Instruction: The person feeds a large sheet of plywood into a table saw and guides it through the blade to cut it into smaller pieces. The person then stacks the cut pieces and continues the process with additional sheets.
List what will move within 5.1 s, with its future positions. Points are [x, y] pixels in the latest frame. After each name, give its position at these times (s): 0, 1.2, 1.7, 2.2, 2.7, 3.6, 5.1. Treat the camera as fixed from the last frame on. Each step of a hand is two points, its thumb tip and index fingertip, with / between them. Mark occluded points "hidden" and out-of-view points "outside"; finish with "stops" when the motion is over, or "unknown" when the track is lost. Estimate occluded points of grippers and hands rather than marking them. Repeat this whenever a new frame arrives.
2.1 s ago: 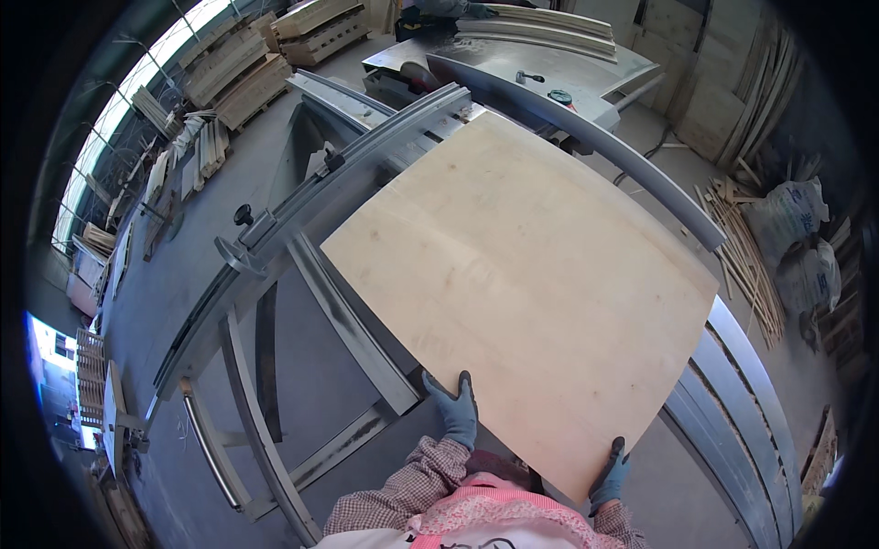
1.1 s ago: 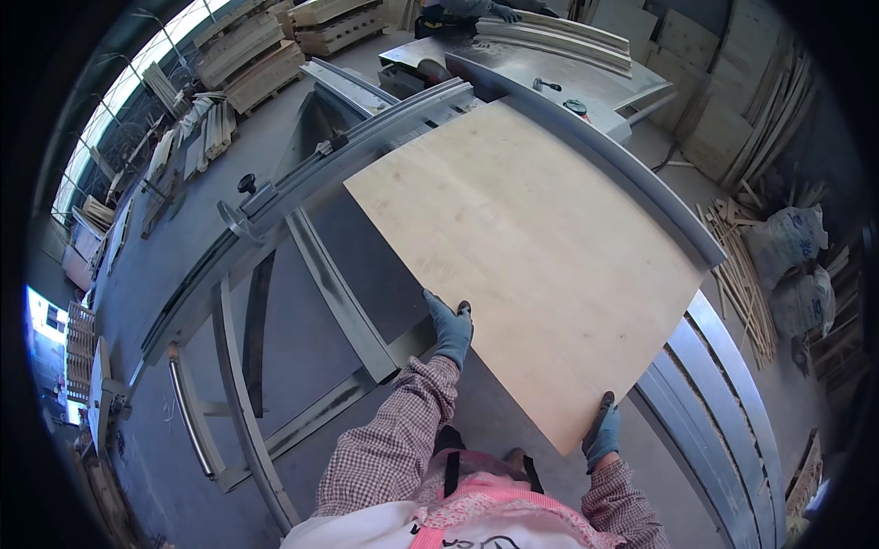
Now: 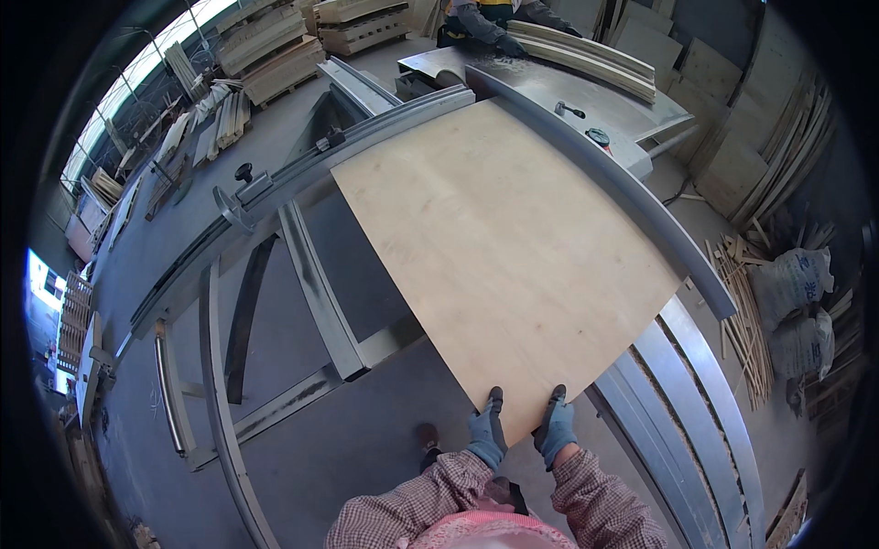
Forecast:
plywood sheet: [505, 244] [504, 253] [510, 252] [518, 250] [520, 255] [521, 307] [507, 326]
metal sliding saw table with frame and crosscut fence: [316, 285] [315, 294] [314, 292] [317, 284] [316, 289] [336, 338] [313, 293]
left hand: [496, 388]/[494, 389] [498, 380]/[488, 388] [491, 375]/[482, 381] [484, 374]/[475, 377] [484, 378]/[474, 377] [479, 438]/[465, 431] [491, 482]/[488, 477]
right hand: [562, 384]/[552, 389] [582, 350]/[577, 370] [575, 345]/[572, 368] [573, 349]/[574, 372] [569, 349]/[568, 373] [695, 518]/[704, 522] [560, 490]/[554, 476]

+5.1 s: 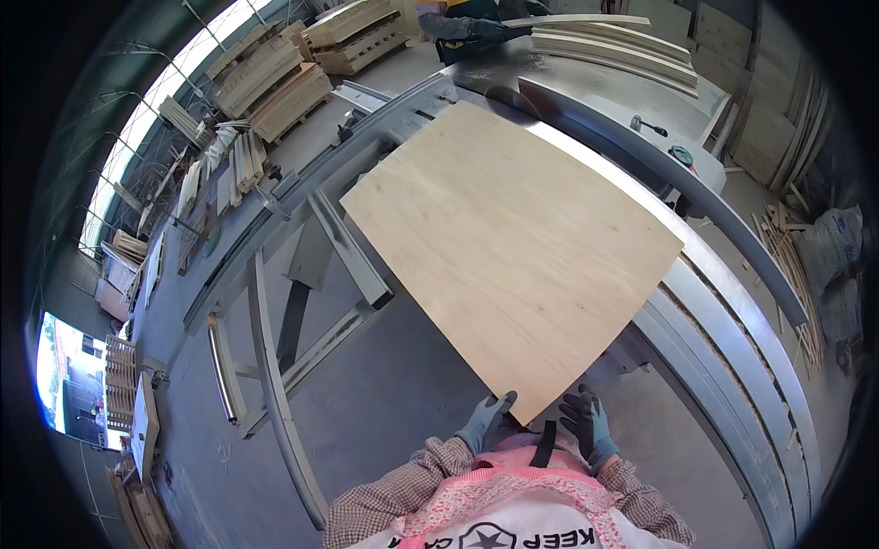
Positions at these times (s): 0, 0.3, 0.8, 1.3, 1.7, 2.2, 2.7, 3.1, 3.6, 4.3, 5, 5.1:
plywood sheet: [505, 244] [500, 243] [501, 234] [509, 198] [517, 186] [519, 180] [507, 175] [498, 178] [505, 173] [502, 165] [510, 159] [512, 160]
left hand: [514, 393]/[515, 396] [502, 397]/[498, 392] [450, 302]/[420, 294] [460, 268]/[433, 257] [463, 244]/[445, 237] [454, 246]/[440, 237] [452, 223]/[436, 224] [460, 229]/[434, 229] [528, 271]/[535, 285] stops
right hand: [583, 395]/[579, 389] [562, 379]/[568, 376] [584, 379]/[592, 380] [579, 337]/[609, 320] [584, 304]/[607, 280] [572, 303]/[592, 274] [559, 286]/[580, 261] [552, 277]/[574, 255] [552, 276]/[575, 256] unknown

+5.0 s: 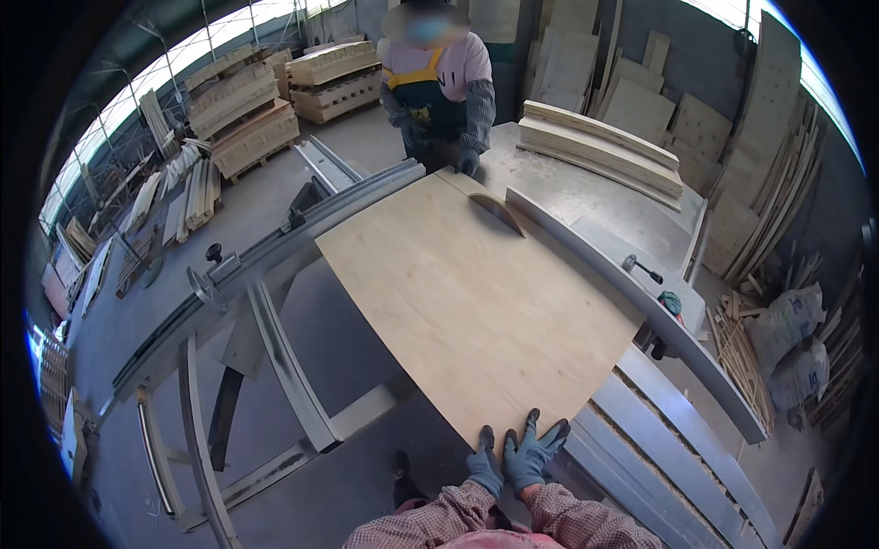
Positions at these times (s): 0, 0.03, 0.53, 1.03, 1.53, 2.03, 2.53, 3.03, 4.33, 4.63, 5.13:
plywood sheet: [478, 295] [480, 297] [471, 295] [481, 308] [492, 323] [495, 364] [503, 389] [498, 389] [480, 367] [482, 329] [489, 302]
metal sliding saw table with frame and crosscut fence: [287, 366] [290, 368] [284, 369] [287, 368] [285, 366] [299, 408] [303, 419] [303, 405] [281, 364] stops
left hand: [486, 429]/[485, 437] [486, 428]/[485, 434] [484, 426]/[483, 435] [481, 425]/[483, 430] [477, 420]/[488, 420] [491, 471]/[497, 465] [495, 498]/[499, 489] [489, 500]/[504, 493] [407, 411]/[380, 380] [427, 379]/[401, 348] [438, 333]/[416, 306]

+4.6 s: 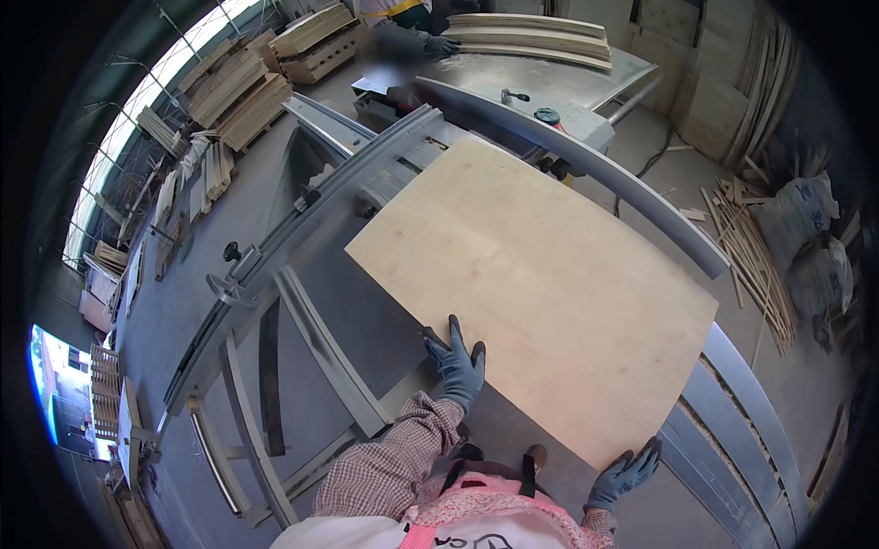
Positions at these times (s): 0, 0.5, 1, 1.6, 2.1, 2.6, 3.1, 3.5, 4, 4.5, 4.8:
plywood sheet: [536, 288] [541, 254] [545, 255] [529, 243] [521, 244] [516, 252] [527, 256] [529, 249] [541, 252] [561, 257] [564, 278]
metal sliding saw table with frame and crosscut fence: [328, 350] [328, 350] [328, 350] [320, 340] [331, 346] [331, 347] [329, 345] [327, 344] [327, 340] stops
left hand: [480, 346]/[449, 318] [487, 293]/[460, 265] unknown
right hand: [630, 453]/[651, 439] [581, 427]/[599, 397] [582, 426]/[593, 395] [565, 405]/[566, 368] [569, 397]/[570, 359] [569, 394]/[569, 354] [567, 392]/[566, 355] [567, 386]/[563, 354] [570, 386]/[564, 354] [572, 377]/[566, 351] [569, 395]/[564, 368]

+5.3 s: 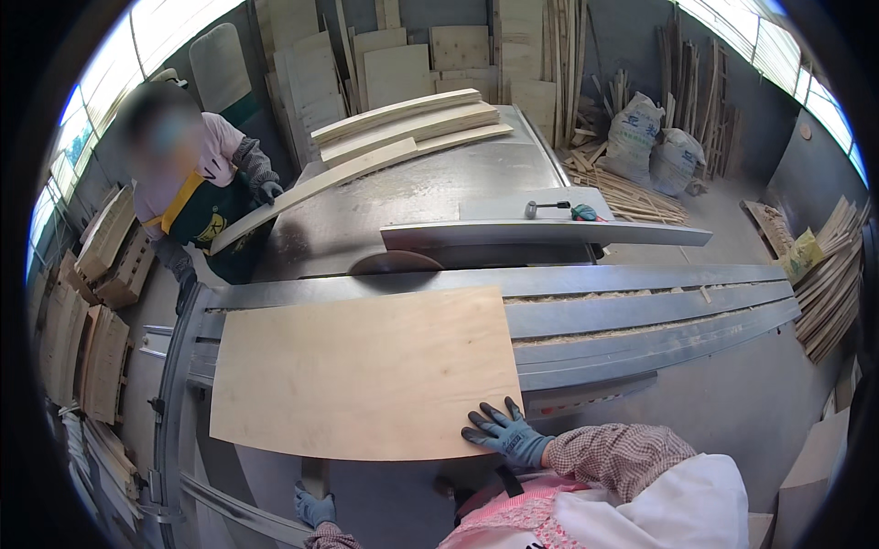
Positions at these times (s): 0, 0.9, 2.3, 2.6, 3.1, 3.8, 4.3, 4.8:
plywood sheet: [364, 376] [349, 374] [299, 322] [297, 323] [280, 325] [287, 329] stops
metal sliding saw table with frame and crosscut fence: [247, 511] [232, 501] [216, 492] [216, 492] [216, 492] [226, 499] [230, 500] [233, 502]
left hand: [332, 498]/[293, 486] [315, 494]/[293, 489] [272, 371]/[250, 379] [266, 370]/[243, 377] [250, 368]/[232, 376] [305, 472]/[271, 477] unknown
right hand: [500, 444]/[468, 432] [496, 462]/[463, 437] [420, 403]/[404, 371] [413, 400]/[398, 370] [385, 399]/[372, 370] [385, 385]/[364, 359] [382, 385]/[362, 360] unknown

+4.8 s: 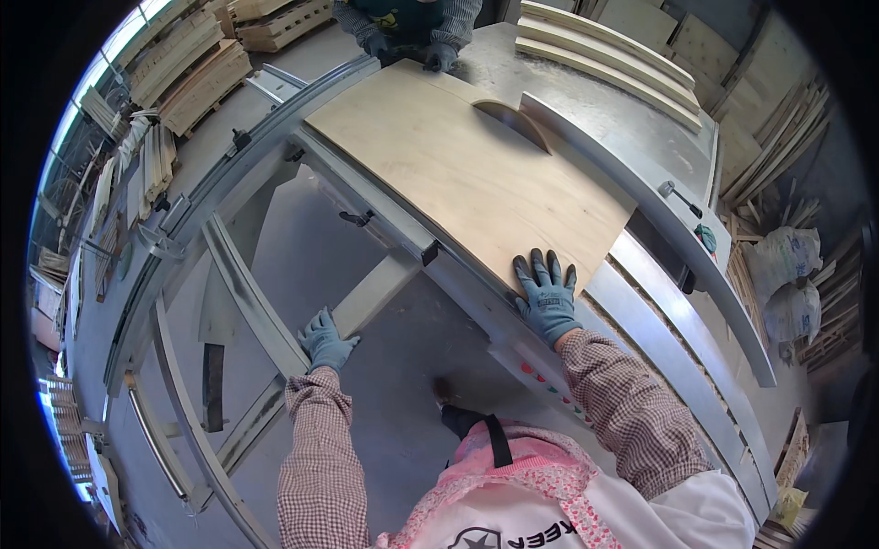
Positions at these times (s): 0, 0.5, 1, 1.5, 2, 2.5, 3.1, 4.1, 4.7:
plywood sheet: [466, 169] [471, 171] [475, 174] [476, 211] [478, 203] [468, 200] [461, 203] [467, 139] [466, 138]
left hand: [357, 340]/[323, 307] [350, 336]/[318, 307] [356, 334]/[323, 303] [360, 336]/[328, 306] [361, 326]/[329, 310] [362, 327]/[333, 306] [407, 256]/[379, 230] [424, 170]/[393, 159] [416, 166]/[387, 156]

